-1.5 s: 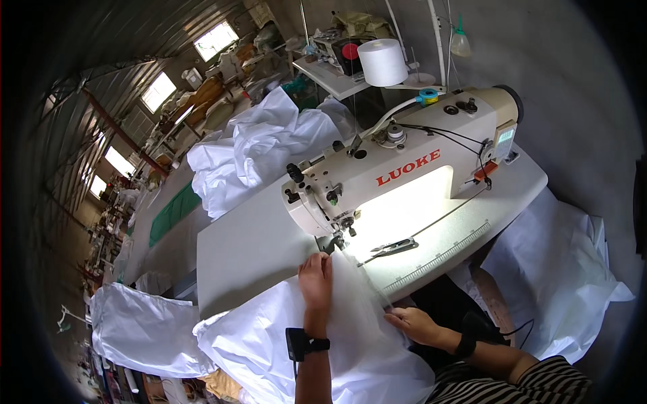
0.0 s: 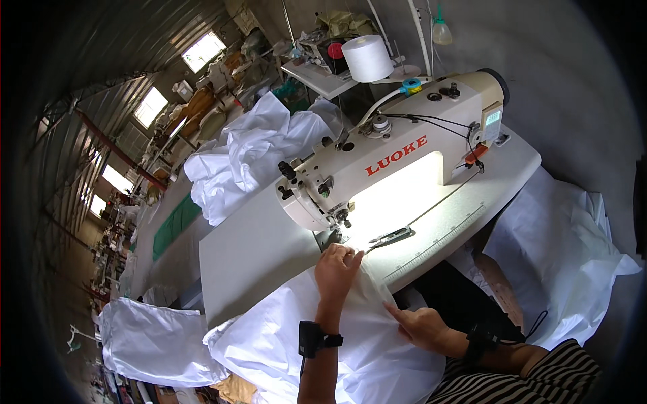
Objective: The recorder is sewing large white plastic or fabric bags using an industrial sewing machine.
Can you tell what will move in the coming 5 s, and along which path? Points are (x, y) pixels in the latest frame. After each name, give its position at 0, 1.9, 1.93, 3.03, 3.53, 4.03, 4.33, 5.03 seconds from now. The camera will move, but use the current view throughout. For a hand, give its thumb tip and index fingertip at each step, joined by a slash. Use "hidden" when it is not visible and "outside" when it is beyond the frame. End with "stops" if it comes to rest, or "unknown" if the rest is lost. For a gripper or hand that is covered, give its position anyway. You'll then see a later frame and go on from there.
large white bag: (329, 343) (328, 343) (330, 341) (326, 345) (323, 348) (317, 333) (314, 334) (314, 324)
left hand: (356, 254)/(350, 254) (351, 259)/(350, 255) (352, 259)/(351, 255) (341, 263)/(345, 253) (339, 268)/(340, 257) (357, 266)/(343, 245) (354, 260)/(341, 239) (351, 260)/(344, 244)
right hand: (401, 329)/(388, 301) (396, 311)/(395, 297) (397, 305)/(397, 297) (381, 306)/(374, 294) (374, 308)/(364, 288) (374, 293)/(367, 272) (372, 286)/(364, 266) (358, 235)/(367, 238)

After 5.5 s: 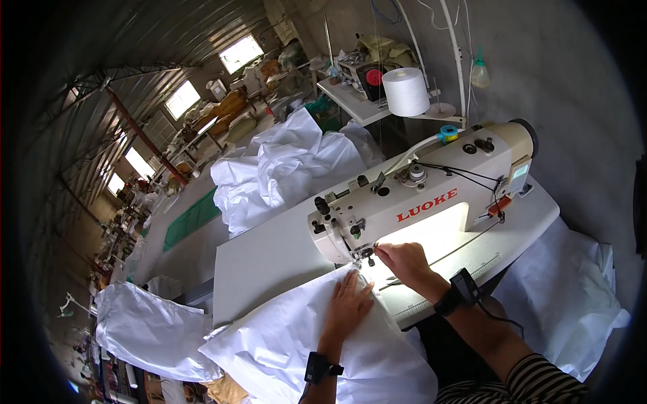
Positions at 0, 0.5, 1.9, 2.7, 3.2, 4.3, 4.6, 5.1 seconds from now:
large white bag: (315, 345) (323, 355) (323, 363) (327, 365) (328, 370) (294, 329) (292, 314) (302, 281)
left hand: (371, 300)/(371, 284) (360, 306)/(359, 295) outside outside outside (393, 370)/(392, 366) (390, 339)/(385, 334) (388, 340)/(381, 334)
right hand: (375, 251)/(383, 254) (410, 346)/(417, 340) outside/(423, 403) (420, 388)/(410, 387) outside (384, 324)/(380, 304) (373, 298)/(372, 287) (407, 328)/(411, 324)

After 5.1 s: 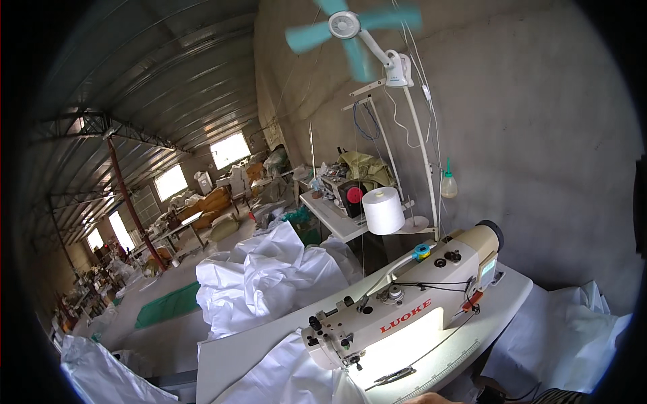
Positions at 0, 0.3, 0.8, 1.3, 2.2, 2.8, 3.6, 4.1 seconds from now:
large white bag: (293, 382) (293, 403) outside outside outside outside outside outside

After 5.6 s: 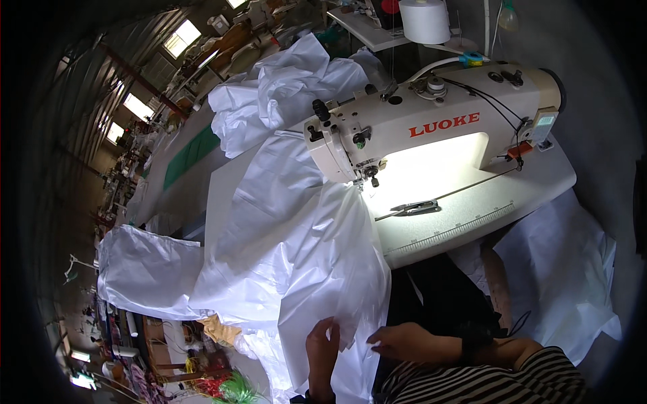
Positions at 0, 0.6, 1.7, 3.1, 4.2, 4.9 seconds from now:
large white bag: (298, 263) (300, 275) (294, 284) (287, 262) (291, 255) (283, 251)
left hand: (338, 326)/(331, 316) (360, 367)/(358, 363) (382, 370)/(384, 368) (415, 334)/(417, 320) (334, 293)/(301, 268) (310, 219)/(289, 201)
right hand: (376, 353)/(371, 341) (384, 384)/(386, 376) outside/(412, 396) (395, 269)/(388, 242) (388, 269)/(383, 243) (371, 225)/(365, 205)

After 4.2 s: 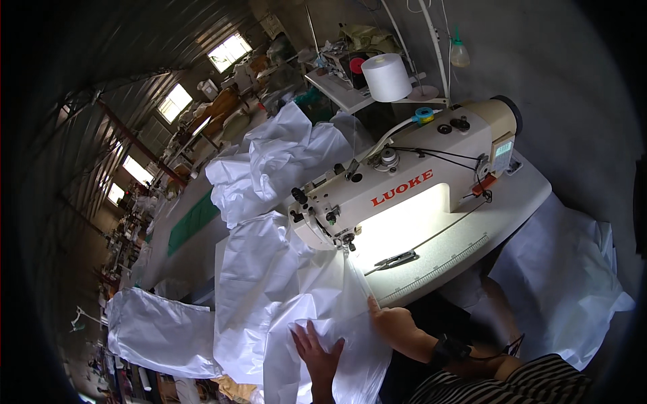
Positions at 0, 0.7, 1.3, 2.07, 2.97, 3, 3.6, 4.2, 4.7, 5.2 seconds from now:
large white bag: (293, 313) (287, 310) (286, 314) (261, 293) (269, 312) (273, 312) (266, 313) (262, 311) (286, 330) (295, 336)
left hand: (336, 342)/(303, 323) (309, 280)/(288, 266) (391, 366)/(366, 352) (291, 371)/(282, 353) (352, 375)/(360, 362) (341, 350)/(346, 336) (281, 309)/(275, 292) (191, 284)/(193, 267) outside (377, 357)/(380, 339)
right hand: (382, 315)/(374, 294) (362, 279)/(355, 263) (397, 326)/(393, 319) (324, 341)/(321, 332) (378, 361)/(384, 338) (377, 356)/(383, 335) (390, 335)/(392, 337) (390, 334)/(393, 338) (393, 335)/(395, 329) (395, 361)/(390, 356)

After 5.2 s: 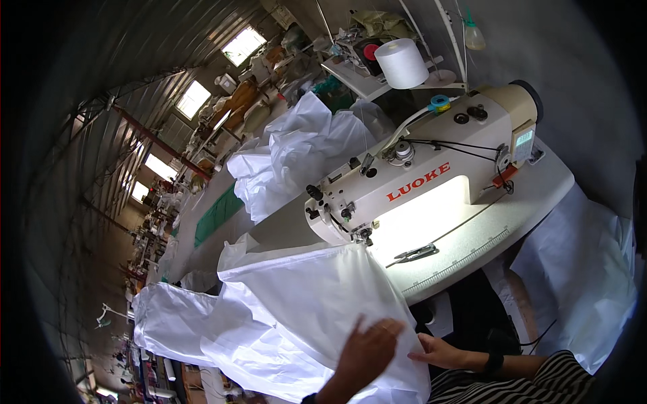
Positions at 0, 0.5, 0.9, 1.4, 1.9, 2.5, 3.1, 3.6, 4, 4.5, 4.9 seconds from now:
large white bag: (313, 328) (308, 327) (317, 320) (316, 321) (319, 318) (316, 317) (314, 314) (310, 309) (306, 303) (309, 312) (310, 317)
left hand: (389, 351)/(392, 333) (377, 289)/(374, 274) (385, 294)/(385, 278) (378, 292)/(384, 277) (375, 273)/(376, 259) (376, 276)/(373, 259) (351, 287)/(348, 271) (355, 264)/(351, 250) (348, 254)/(344, 242) (400, 359)/(389, 341) (374, 371)/(367, 359)
right hand: (409, 354)/(406, 349) (421, 355)/(414, 357) (416, 329)/(413, 324) (415, 318)/(404, 300) (390, 277)/(397, 275) (396, 290)/(389, 276) (389, 285)/(381, 268) (393, 291)/(383, 270) (390, 285)/(379, 264) (408, 351)/(410, 346) (385, 383)/(369, 371)

